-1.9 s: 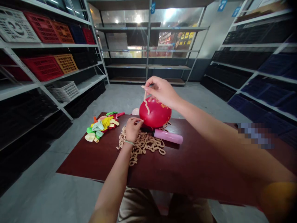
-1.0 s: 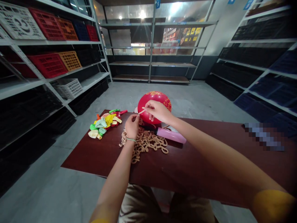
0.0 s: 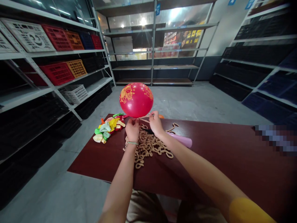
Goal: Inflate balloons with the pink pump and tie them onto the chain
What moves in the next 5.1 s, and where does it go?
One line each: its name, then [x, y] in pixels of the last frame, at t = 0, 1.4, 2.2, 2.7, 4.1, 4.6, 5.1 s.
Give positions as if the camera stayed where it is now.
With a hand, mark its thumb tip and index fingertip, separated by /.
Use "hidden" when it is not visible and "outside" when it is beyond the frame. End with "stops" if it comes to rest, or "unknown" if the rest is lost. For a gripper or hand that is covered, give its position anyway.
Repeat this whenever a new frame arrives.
red balloon with gold print: [136, 100] [150, 112] [159, 114] [162, 113] [156, 109] [150, 109] [150, 110]
short beige cord piece: [144, 120] [149, 119] [145, 118] [146, 119] [154, 124] [150, 124] [150, 125]
left hand: [138, 118]/[138, 120] [150, 122]/[150, 124] [147, 119]/[151, 126] [146, 118]/[148, 128] [158, 127]/[157, 128] [152, 125]/[150, 125] [148, 126]/[147, 126]
right hand: [151, 114]/[149, 114] [150, 112]/[149, 108] [145, 110]/[139, 109] [149, 117]/[147, 118] [160, 124]/[159, 126] [156, 124]/[157, 126] [157, 122]/[156, 125]

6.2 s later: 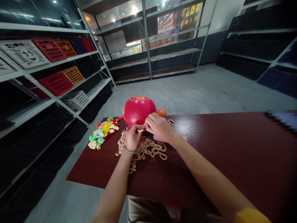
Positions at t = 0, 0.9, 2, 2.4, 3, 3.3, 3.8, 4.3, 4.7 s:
red balloon with gold print: [139, 111] [142, 111] [142, 111] [141, 111] [154, 76] [168, 71] [168, 71] hidden hidden
short beige cord piece: [142, 129] [142, 125] [143, 125] [144, 125] [147, 103] hidden hidden hidden hidden
pale green balloon: [98, 133] [98, 133] [98, 133] [98, 133] [98, 133] [98, 133] [98, 133] [105, 136] [115, 138]
left hand: [143, 128]/[143, 127] [141, 126]/[141, 126] [143, 126]/[144, 127] [142, 126]/[143, 127] [151, 116]/[146, 107] [139, 119]/[139, 116] [100, 144]/[99, 140] [106, 137]/[105, 133] [113, 136]/[116, 136]
right hand: [147, 124]/[148, 126] [148, 122]/[148, 123] [150, 121]/[149, 121] [151, 121]/[150, 122] [164, 114]/[156, 111] [159, 116]/[153, 114] [130, 140]/[125, 140] [119, 147]/[117, 148] [130, 142]/[127, 143]

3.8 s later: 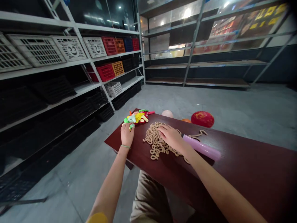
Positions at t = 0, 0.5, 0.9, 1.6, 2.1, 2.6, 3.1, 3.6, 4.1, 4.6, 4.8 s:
pale green balloon: [131, 120] [136, 122] [145, 126] [174, 117] [175, 120] [171, 124] [165, 120] [165, 118] [166, 119] stops
pink hand pump: [197, 146] [197, 146] [197, 146] [195, 142] [202, 139] [205, 136] [201, 138] [195, 140] stops
left hand: [134, 127]/[133, 123] [137, 124]/[136, 120] [145, 125]/[146, 125] [171, 117]/[171, 118] [170, 120]/[172, 121] [169, 119]/[169, 119] [165, 118]/[165, 115] [165, 118]/[165, 115] [169, 118]/[167, 115] stops
right hand: [161, 132]/[157, 131] [149, 134]/[146, 135] [161, 133]/[157, 133] [196, 149]/[194, 137] [204, 145]/[205, 136] [206, 143]/[210, 134] [203, 145]/[205, 135] [198, 147]/[199, 138] stops

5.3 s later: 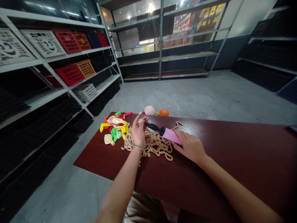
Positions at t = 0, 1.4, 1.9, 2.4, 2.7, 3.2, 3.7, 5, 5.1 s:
pale green balloon: [140, 121] [145, 114] [142, 116] [108, 103] [132, 104] [113, 102] [126, 107] [141, 110] [134, 115]
pink hand pump: [170, 135] [169, 132] [170, 132] [165, 134] [173, 134] [168, 134] [168, 134] [181, 137] [184, 140]
left hand: [143, 119]/[140, 114] [151, 113]/[150, 116] [150, 113]/[154, 115] [121, 103]/[124, 107] [149, 110]/[149, 116] [130, 106]/[129, 110] [141, 110]/[141, 115] [157, 115]/[158, 121] [150, 114]/[151, 119]
right hand: [174, 142]/[174, 131] [172, 139]/[173, 128] [171, 137]/[173, 130] [171, 140]/[171, 132] [174, 138]/[176, 131] [172, 138]/[174, 132] [172, 139]/[174, 132] [184, 143]/[184, 133] [190, 146]/[188, 137]

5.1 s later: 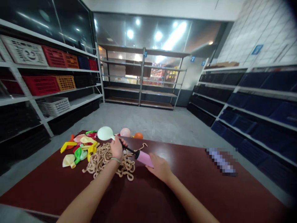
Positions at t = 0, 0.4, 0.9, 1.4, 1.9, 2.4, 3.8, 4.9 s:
pale green balloon: [105, 133] [108, 128] [102, 125] [129, 125] [97, 128] [89, 124] [89, 123] [121, 120]
pink hand pump: [144, 158] [146, 159] [145, 159] [151, 154] [136, 155] [144, 150] [139, 148] [143, 144]
left hand: [120, 134]/[120, 139] [122, 132]/[123, 138] [116, 129]/[115, 134] [138, 132]/[139, 138] [112, 132]/[113, 137] [105, 125]/[106, 129] [106, 125]/[106, 129] [130, 129]/[131, 132]
right hand: [149, 164]/[148, 156] [152, 164]/[150, 155] [151, 165]/[149, 155] [154, 161]/[155, 153] [141, 160]/[141, 153] [148, 153]/[149, 145] [144, 153]/[145, 144] [144, 149]/[148, 144]

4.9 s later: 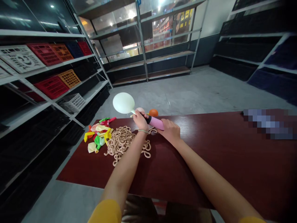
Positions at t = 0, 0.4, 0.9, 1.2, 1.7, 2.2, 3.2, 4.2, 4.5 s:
pale green balloon: [123, 103] [95, 107] [111, 115] [99, 114] [108, 115] [117, 106] [101, 116] [96, 122] [102, 118]
pink hand pump: [156, 123] [151, 125] [151, 126] [151, 127] [149, 128] [152, 127] [148, 128] stops
left hand: [137, 109]/[139, 113] [114, 110]/[115, 111] [124, 113]/[126, 117] [116, 111]/[119, 116] [121, 115]/[121, 119] [131, 113]/[133, 118] [118, 112]/[119, 117] [118, 114]/[121, 120] [123, 114]/[125, 119]
right hand: [158, 127]/[162, 121] [158, 129]/[158, 123] [158, 130]/[157, 122] [157, 130]/[157, 122] [156, 132]/[155, 124] [156, 130]/[156, 122] [154, 132]/[154, 125] stops

